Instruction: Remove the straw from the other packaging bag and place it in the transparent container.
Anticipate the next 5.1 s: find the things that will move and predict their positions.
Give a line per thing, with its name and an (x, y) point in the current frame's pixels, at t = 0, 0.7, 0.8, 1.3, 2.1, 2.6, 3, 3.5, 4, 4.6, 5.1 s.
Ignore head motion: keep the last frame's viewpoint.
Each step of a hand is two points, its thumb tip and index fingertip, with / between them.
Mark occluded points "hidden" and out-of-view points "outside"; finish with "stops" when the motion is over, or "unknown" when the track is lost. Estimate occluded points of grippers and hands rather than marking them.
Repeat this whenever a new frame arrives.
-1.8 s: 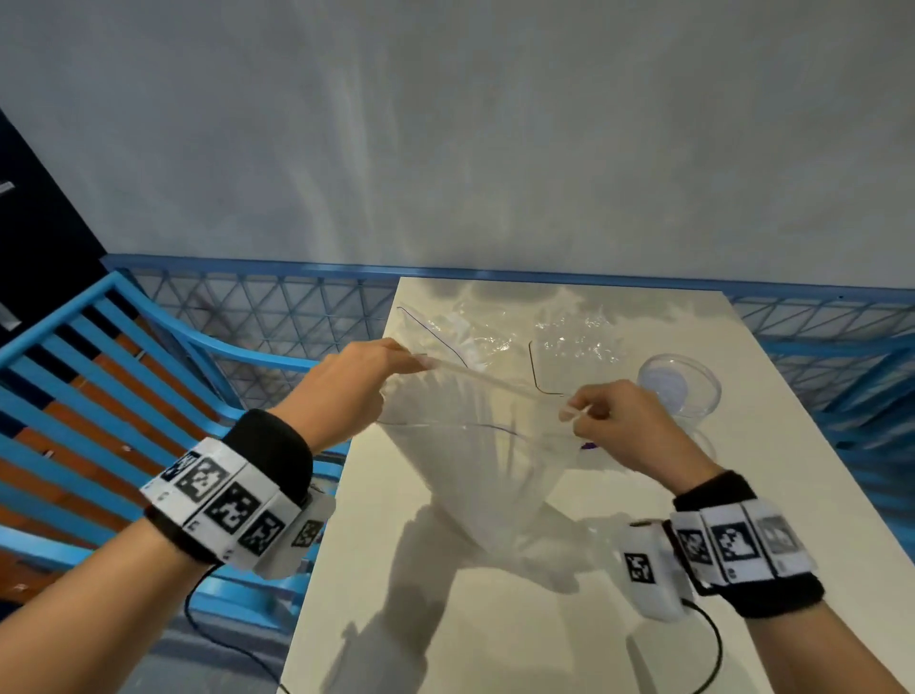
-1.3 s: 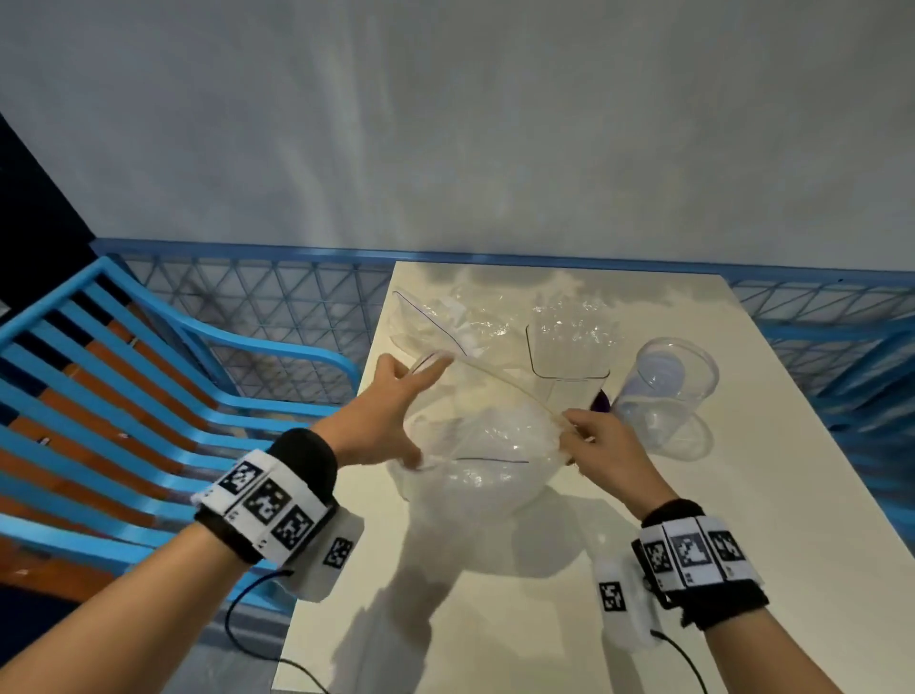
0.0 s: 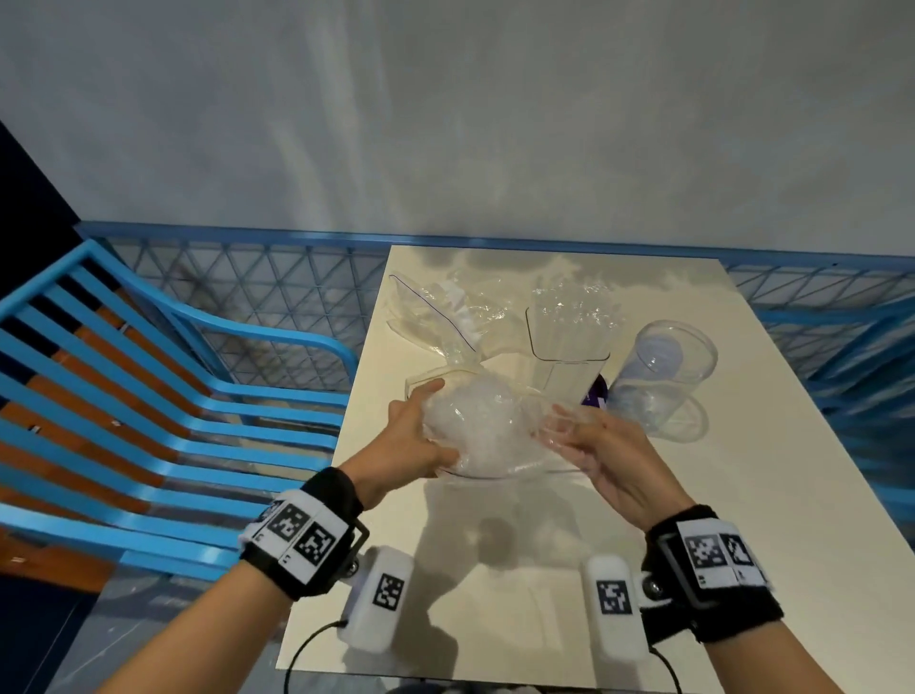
clear zip bag of straws: (493, 434) (503, 461) (508, 460) (515, 448) (688, 441) (726, 453) (723, 460) (708, 458) (698, 459) (695, 473) (682, 494)
bunch of wrapped white straws: hidden hidden hidden hidden hidden (770, 389) (797, 366) (830, 354) (877, 208) (698, 347) (698, 347)
left hand: (457, 457)/(449, 381) (497, 485)/(482, 410) (496, 476)/(486, 412) (532, 445)/(503, 397) (693, 436)/(659, 387) (707, 440)/(669, 396) (713, 447)/(675, 409) (696, 445)/(658, 415) (671, 454)/(645, 425) (667, 464)/(645, 435) (659, 482)/(644, 458)
right hand: (554, 432)/(547, 411) (533, 421)/(522, 418) (528, 428)/(531, 412) (517, 419)/(545, 384) (693, 374)/(684, 377) (717, 410)/(714, 393) (743, 378)/(734, 387) (758, 321)/(754, 335) (822, 166)/(814, 174) (739, 295)/(727, 285) (710, 444)/(709, 416)

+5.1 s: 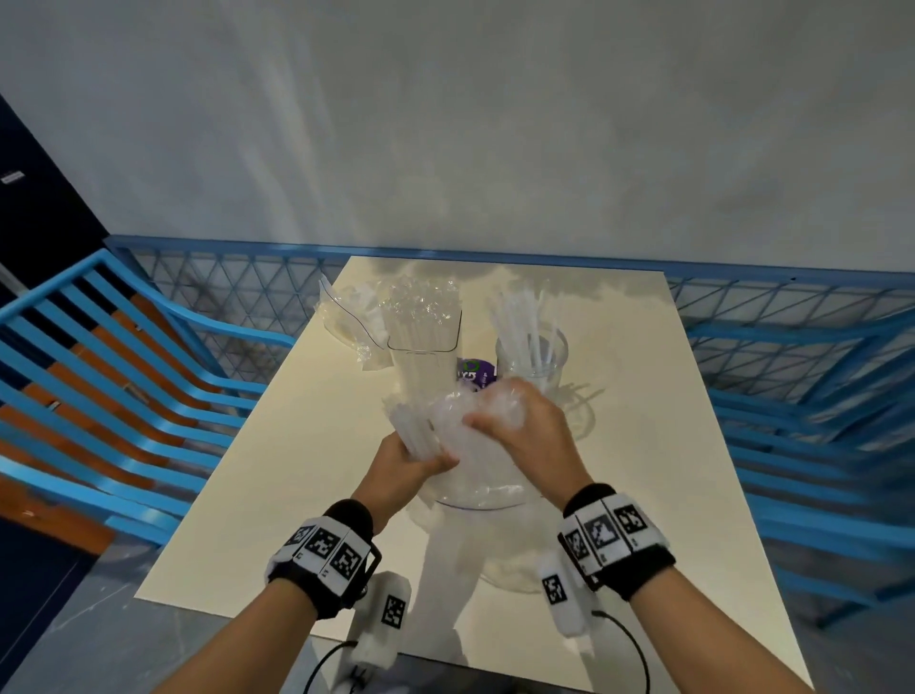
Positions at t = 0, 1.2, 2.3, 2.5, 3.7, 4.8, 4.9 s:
clear zip bag of straws: (479, 472) (489, 471) (495, 455) (486, 463) (499, 464) (511, 454) (511, 452)
bunch of wrapped white straws: (496, 422) (587, 205) (525, 330) (525, 330) (525, 330) hidden hidden
bunch of wrapped white straws: hidden hidden hidden hidden (565, 357) (528, 338) (529, 327)
left hand: (455, 459)/(452, 437) (455, 471)/(447, 435) (450, 453)/(444, 406) (456, 455)/(453, 411) (475, 456)/(467, 427) (482, 456)/(474, 420) (480, 452)/(472, 412)
right hand: (465, 417)/(482, 395) (571, 103)/(603, 116) (519, 326)/(518, 304) (464, 451)/(479, 382) (573, 303)/(566, 308) (505, 302)/(497, 287) (511, 289)/(502, 273)

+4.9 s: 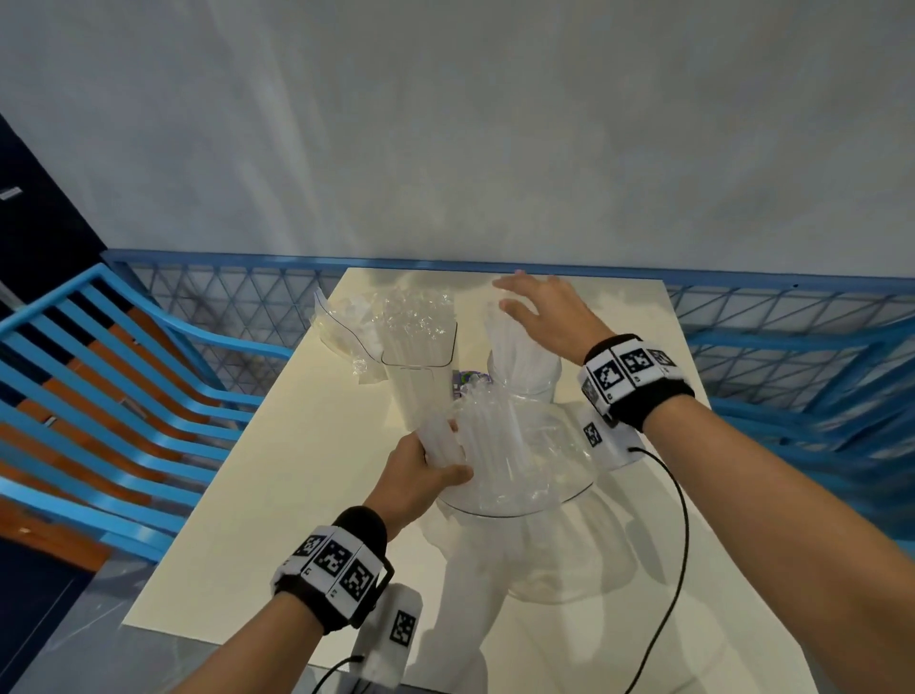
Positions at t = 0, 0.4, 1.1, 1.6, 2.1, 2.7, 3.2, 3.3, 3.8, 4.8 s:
clear zip bag of straws: (508, 472) (504, 485) (515, 498) (513, 489) (518, 485) (517, 487) (515, 488) (512, 486) (519, 482) (504, 478)
bunch of wrapped white straws: hidden hidden (533, 423) (552, 379) (585, 213) (561, 282) (546, 323) (548, 316) (543, 347) (529, 337)
left hand: (475, 473)/(467, 430) (449, 474)/(456, 444) (473, 486)/(468, 446) (485, 483)/(470, 434) (476, 483)/(464, 439) (474, 481)/(467, 439) (472, 473)/(467, 433) (470, 470)/(467, 430) (474, 470)/(471, 430) (454, 469)/(452, 431)
right hand: (506, 304)/(497, 287) (509, 434)/(505, 376) (519, 376)/(527, 378) (543, 322)/(538, 335) (585, 135)/(581, 151) (571, 194)/(594, 188) (549, 271)/(569, 252) (538, 270)/(570, 235) (524, 309)/(519, 287) (507, 231)/(542, 224)

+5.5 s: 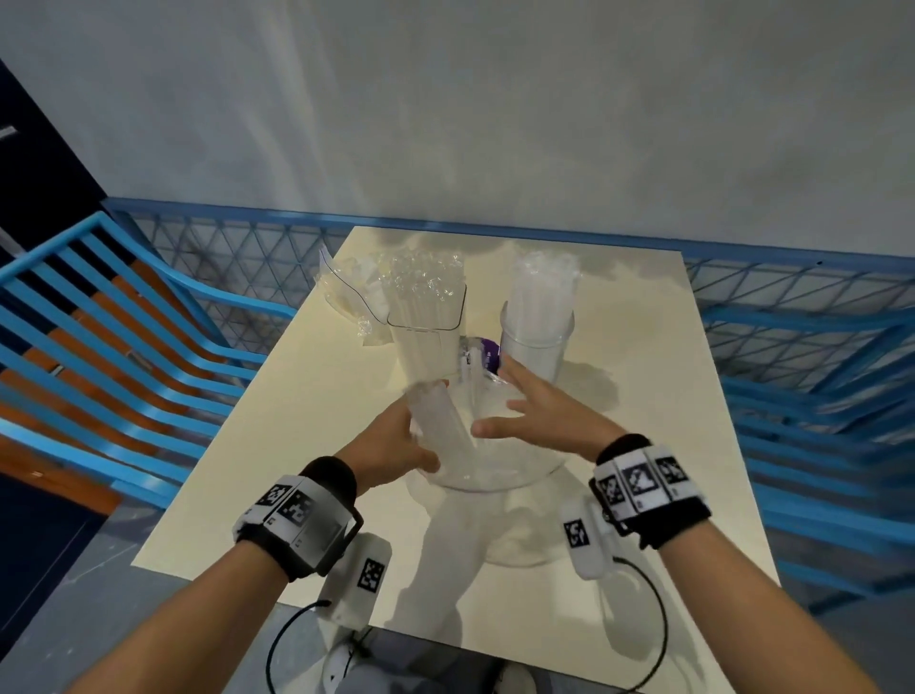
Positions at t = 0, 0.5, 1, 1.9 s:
clear zip bag of straws: (486, 451) (479, 453) (447, 432) (367, 388)
bunch of wrapped white straws: (443, 422) (490, 408) (471, 380) (387, 328)
left hand: (442, 464)/(451, 385) (445, 445)/(451, 346) (413, 429)/(425, 352) (309, 359)/(311, 334)
right hand: (468, 426)/(494, 357) (467, 412)/(468, 397) (448, 399)/(443, 360) (363, 320)/(365, 315)

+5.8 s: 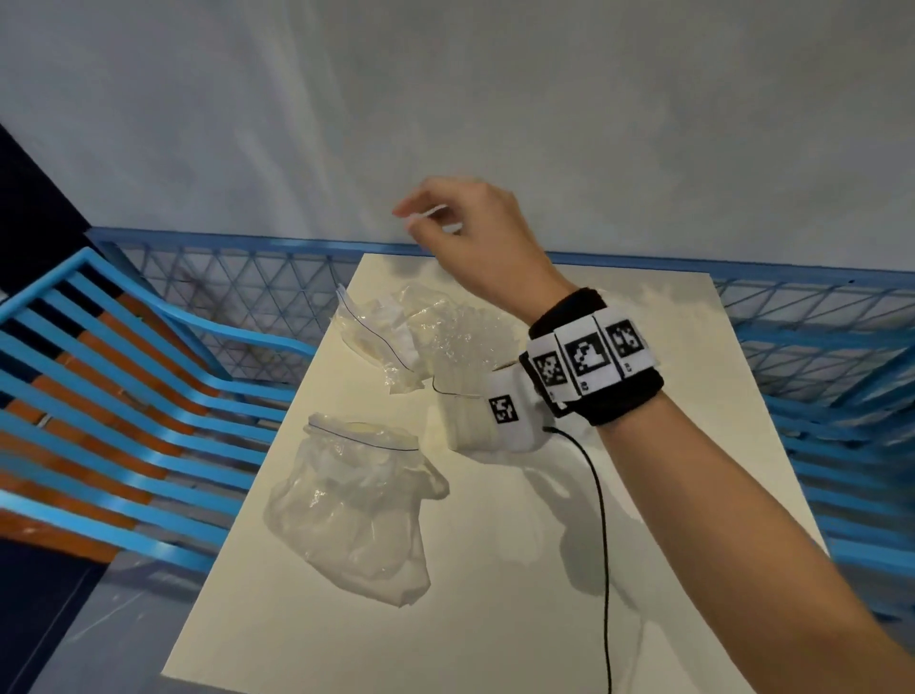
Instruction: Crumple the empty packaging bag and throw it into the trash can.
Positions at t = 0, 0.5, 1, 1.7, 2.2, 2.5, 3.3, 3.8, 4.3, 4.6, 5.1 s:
clear zip bag of straws: (357, 504) (357, 504) (357, 504) (357, 504) (357, 504) (357, 504) (321, 572) (306, 509) (327, 454) (349, 445) (351, 449)
empty clear zip bag: (386, 329) hidden hidden (262, 337) (247, 397) (247, 408) (320, 496) (303, 489) (321, 433) (343, 431) (349, 438)

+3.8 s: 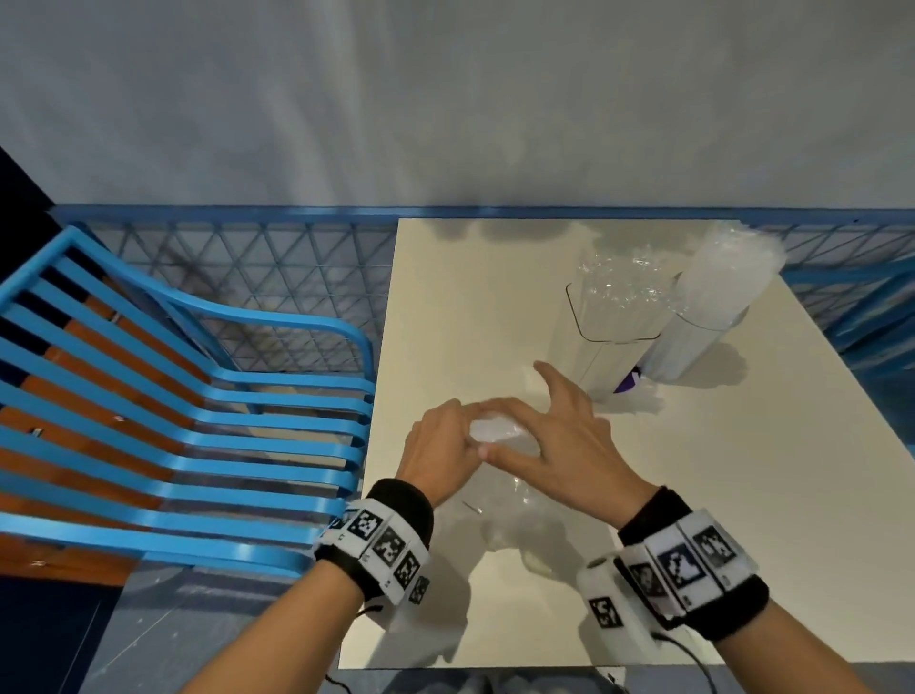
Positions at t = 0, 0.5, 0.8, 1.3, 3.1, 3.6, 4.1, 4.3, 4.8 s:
clear zip bag of straws: (497, 472) (530, 410) (539, 400) (563, 400) hidden (845, 538) hidden hidden hidden
empty clear zip bag: (496, 451) (528, 388) (537, 386) (569, 389) hidden (845, 536) hidden hidden hidden
left hand: (480, 435)/(490, 420) (519, 388)/(524, 353) (500, 425)/(503, 341) (580, 436)/(564, 353) unknown
right hand: (478, 450)/(479, 391) (531, 408)/(524, 368) (529, 390)/(534, 366) (555, 401)/(567, 374) unknown

